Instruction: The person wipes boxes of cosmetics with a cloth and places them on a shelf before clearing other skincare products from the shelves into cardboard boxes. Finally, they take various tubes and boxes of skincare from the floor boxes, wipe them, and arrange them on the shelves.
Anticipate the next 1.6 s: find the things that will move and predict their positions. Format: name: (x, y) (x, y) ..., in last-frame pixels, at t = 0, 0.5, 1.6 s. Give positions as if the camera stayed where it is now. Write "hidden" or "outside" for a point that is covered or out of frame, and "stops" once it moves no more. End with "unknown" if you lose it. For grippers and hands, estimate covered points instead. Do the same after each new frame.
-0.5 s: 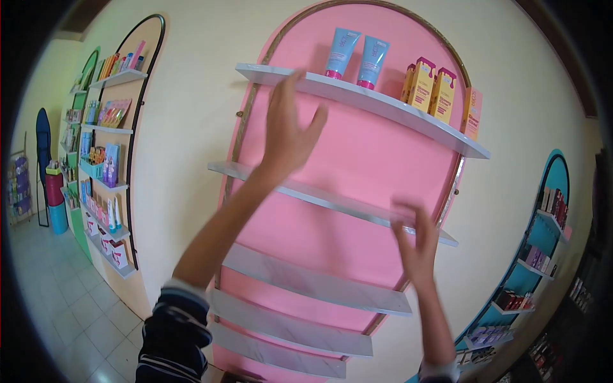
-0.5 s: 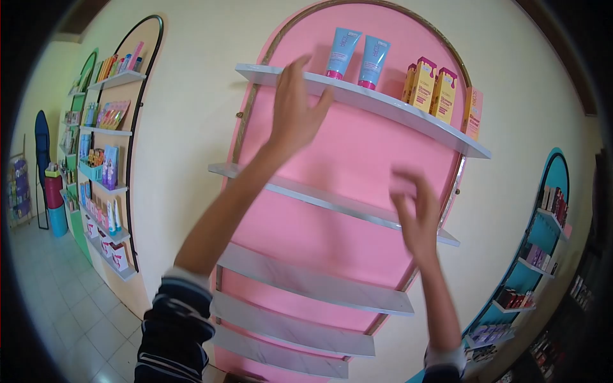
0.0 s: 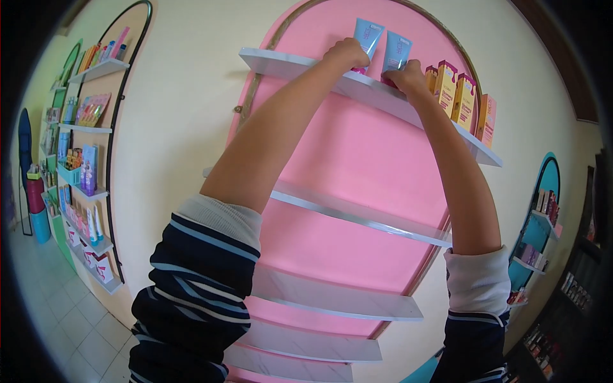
blue tube with pink cap: (366, 42) hidden outside
blue tube with pink cap: (396, 56) hidden outside

